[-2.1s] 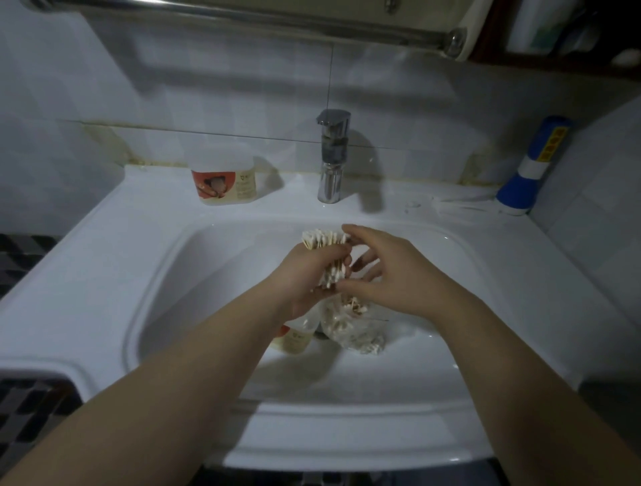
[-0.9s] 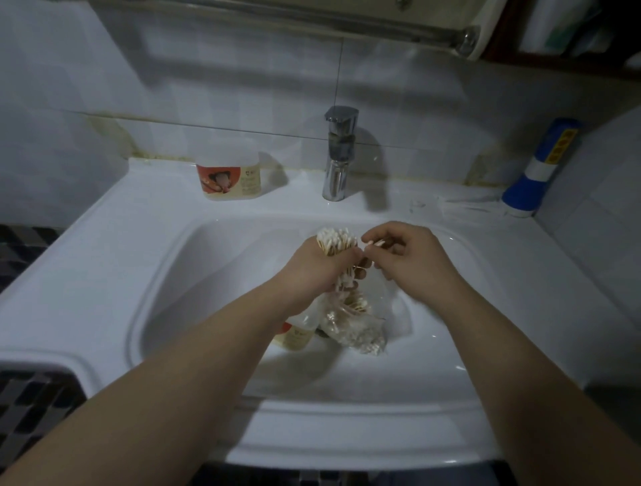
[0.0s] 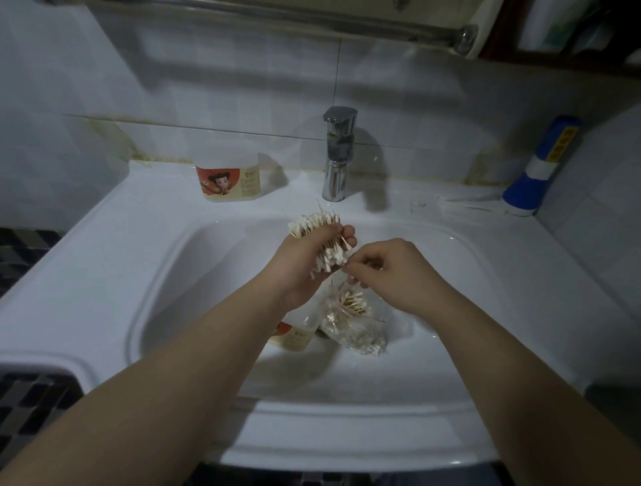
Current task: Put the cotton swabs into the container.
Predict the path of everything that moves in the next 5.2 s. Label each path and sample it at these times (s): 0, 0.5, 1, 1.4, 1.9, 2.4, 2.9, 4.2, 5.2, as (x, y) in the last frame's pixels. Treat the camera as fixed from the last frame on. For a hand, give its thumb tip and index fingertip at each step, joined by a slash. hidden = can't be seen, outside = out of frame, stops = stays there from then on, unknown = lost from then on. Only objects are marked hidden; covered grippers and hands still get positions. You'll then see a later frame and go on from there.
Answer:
thick bundle of cotton swabs: (322, 241) (327, 245) (341, 261) (340, 259) (328, 251) (333, 251) (330, 250) (332, 254) (315, 238)
left hand: (339, 227)/(351, 230) (354, 233)/(349, 236) (364, 261)/(373, 257) (364, 262)/(372, 249) (349, 240)/(350, 242) (357, 247)/(353, 247) (353, 259)/(348, 261) (355, 247)/(363, 250) (338, 231)/(330, 219)
right hand: (344, 265)/(343, 271) (357, 250)/(359, 265) (331, 301)/(343, 212) (339, 294)/(342, 212) (335, 290)/(343, 220) (356, 308)/(351, 310) (362, 265)/(356, 259) (333, 297)/(338, 219) (350, 269)/(352, 281)

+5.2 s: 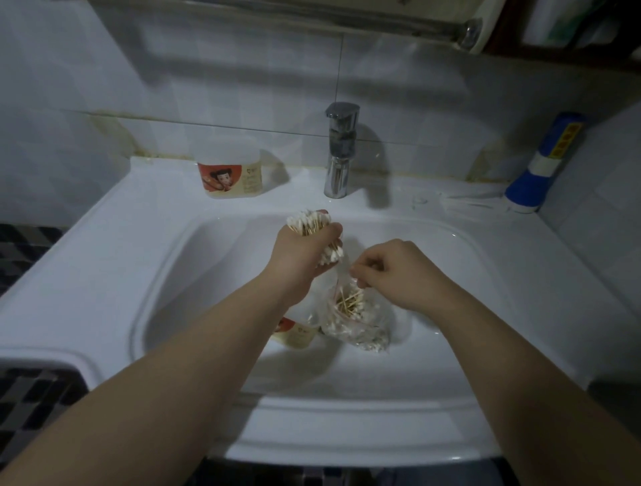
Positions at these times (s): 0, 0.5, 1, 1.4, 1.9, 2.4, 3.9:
thick bundle of cotton swabs: (317, 234) (313, 236) (336, 248) (350, 256) (361, 267) (368, 240) (303, 299)
left hand: (339, 227)/(332, 215) (342, 223)/(328, 221) (361, 249)/(364, 245) (367, 272)/(370, 253) (372, 298)/(341, 203) (337, 190)/(360, 192) (268, 285)/(273, 267)
right hand: (351, 265)/(354, 278) (364, 253)/(362, 265) (335, 281)/(350, 219) (338, 267)/(340, 220) (351, 238)/(350, 255) (385, 205)/(370, 212) (292, 267)/(302, 269)

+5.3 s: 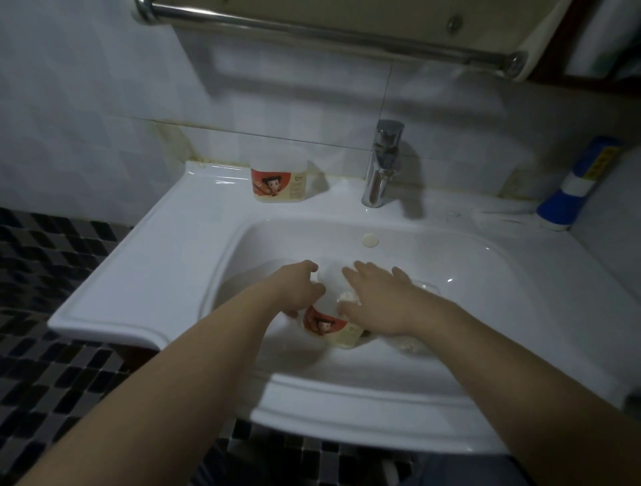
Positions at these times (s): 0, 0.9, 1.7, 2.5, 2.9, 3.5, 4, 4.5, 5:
clear plastic bag of swabs: (409, 336) (432, 317) (427, 318) (448, 312) (441, 312) (445, 315) stops
clear container with red and cream label: (333, 320) (358, 328) stops
small bunch of cotton swabs: hidden hidden hidden hidden (426, 265) (413, 268) (400, 252) (356, 242) (349, 241)
left hand: (321, 281)/(314, 262) (409, 292)/(407, 275) (379, 277)/(390, 270) (394, 281)/(403, 271) (385, 284)/(402, 264) (411, 277)/(415, 254) (397, 258)/(408, 266) (366, 233)/(372, 231) (362, 235)/(365, 230)
right hand: (336, 299)/(345, 269) (421, 285)/(408, 284) (393, 287)/(389, 298) (413, 274)/(401, 269) (415, 267)/(407, 260) (417, 257)/(414, 250) (406, 240)/(400, 221) (387, 273)/(389, 275) (379, 279)/(390, 286)

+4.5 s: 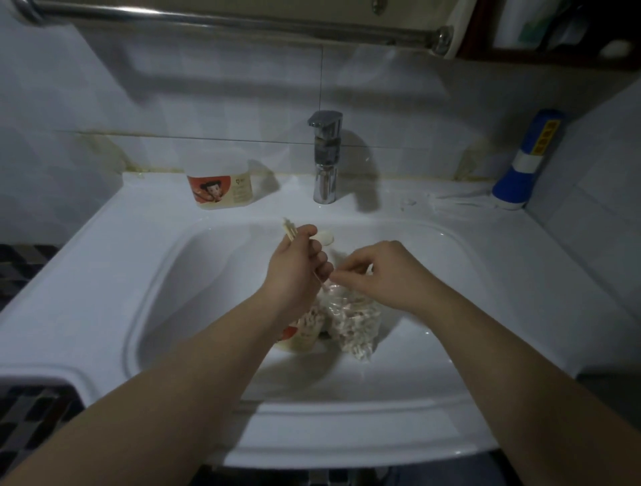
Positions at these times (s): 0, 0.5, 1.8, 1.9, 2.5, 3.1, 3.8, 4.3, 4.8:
small bunch of cotton swabs: (301, 243) (293, 243) (331, 265) (333, 282) (321, 266) (309, 254) (326, 264) (332, 255) (333, 257)
left hand: (310, 233)/(316, 231) (306, 235)/(308, 230) (340, 264)/(352, 275) (336, 259)/(354, 269) (335, 252)/(343, 264) (326, 240)/(322, 255) (335, 248)/(338, 268) (342, 241)/(346, 261) (344, 245)/(341, 270)
right hand: (332, 274)/(336, 276) (324, 281)/(336, 288) (329, 299)/(314, 241) (324, 308)/(312, 241) (317, 299)/(314, 242) (356, 303)/(356, 312) (356, 264)/(350, 266) (350, 251)/(350, 253) (345, 243)/(333, 235)

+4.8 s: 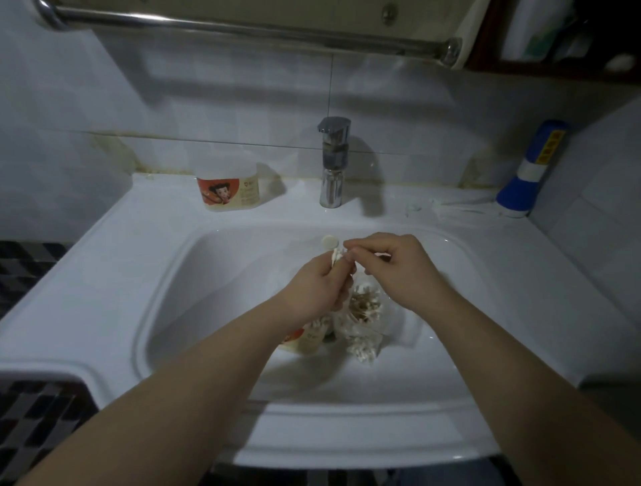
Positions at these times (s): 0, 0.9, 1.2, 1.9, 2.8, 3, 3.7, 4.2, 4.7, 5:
small bunch of cotton swabs: (340, 261) (342, 273) (334, 268) (335, 259) (346, 264) (340, 257) (344, 257) (321, 239) (317, 237) (317, 236)
left hand: (351, 249)/(348, 274) (354, 264)/(351, 288) (345, 258)/(336, 283) (352, 261)/(339, 274) (354, 275)/(356, 280) (352, 264)/(355, 264) (347, 269)/(348, 255) (328, 236)/(338, 244) (329, 233)/(337, 244) (327, 231)/(335, 240)
right hand: (352, 248)/(340, 240) (367, 305)/(362, 304) (365, 292)/(355, 303) (372, 274)/(359, 276) (362, 245)/(357, 239) (347, 270)/(354, 239) (350, 250)/(342, 238) (335, 277)/(335, 265) (336, 260)/(350, 290) (337, 271)/(350, 295)

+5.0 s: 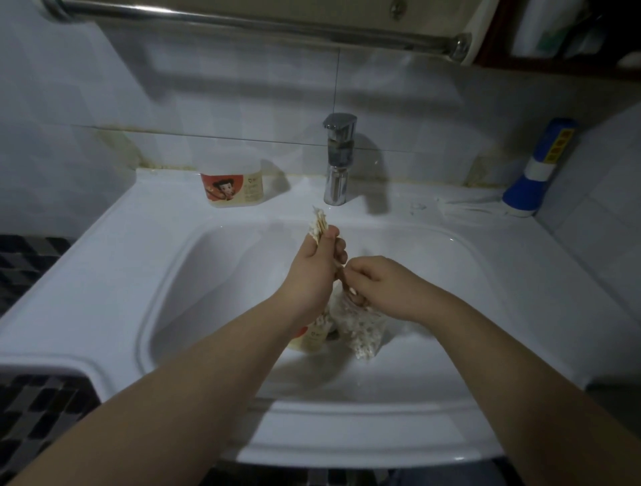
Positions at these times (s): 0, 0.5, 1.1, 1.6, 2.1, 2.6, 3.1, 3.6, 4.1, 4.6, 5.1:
small bunch of cotton swabs: (320, 233) (324, 241) (323, 238) (337, 257) (338, 269) (320, 254) (314, 248) (326, 254) (339, 262) (330, 253) (328, 253)
left hand: (331, 229)/(340, 238) (344, 226)/(345, 251) (330, 228)/(337, 246) (351, 246)/(357, 271) (355, 264)/(362, 282) (343, 249)/(333, 259) (322, 222)/(338, 244) (344, 230)/(351, 252) (357, 250)/(362, 273) (348, 235)/(346, 273) (346, 239)/(357, 270)
right hand: (341, 269)/(353, 293) (352, 251)/(355, 271) (335, 286)/(349, 265) (329, 315)/(331, 230) (334, 300)/(323, 232) (361, 285)/(355, 291) (359, 306)/(369, 317) (357, 303)/(362, 316) (368, 267)/(354, 261) (365, 309)/(369, 318) (367, 300)/(373, 312)

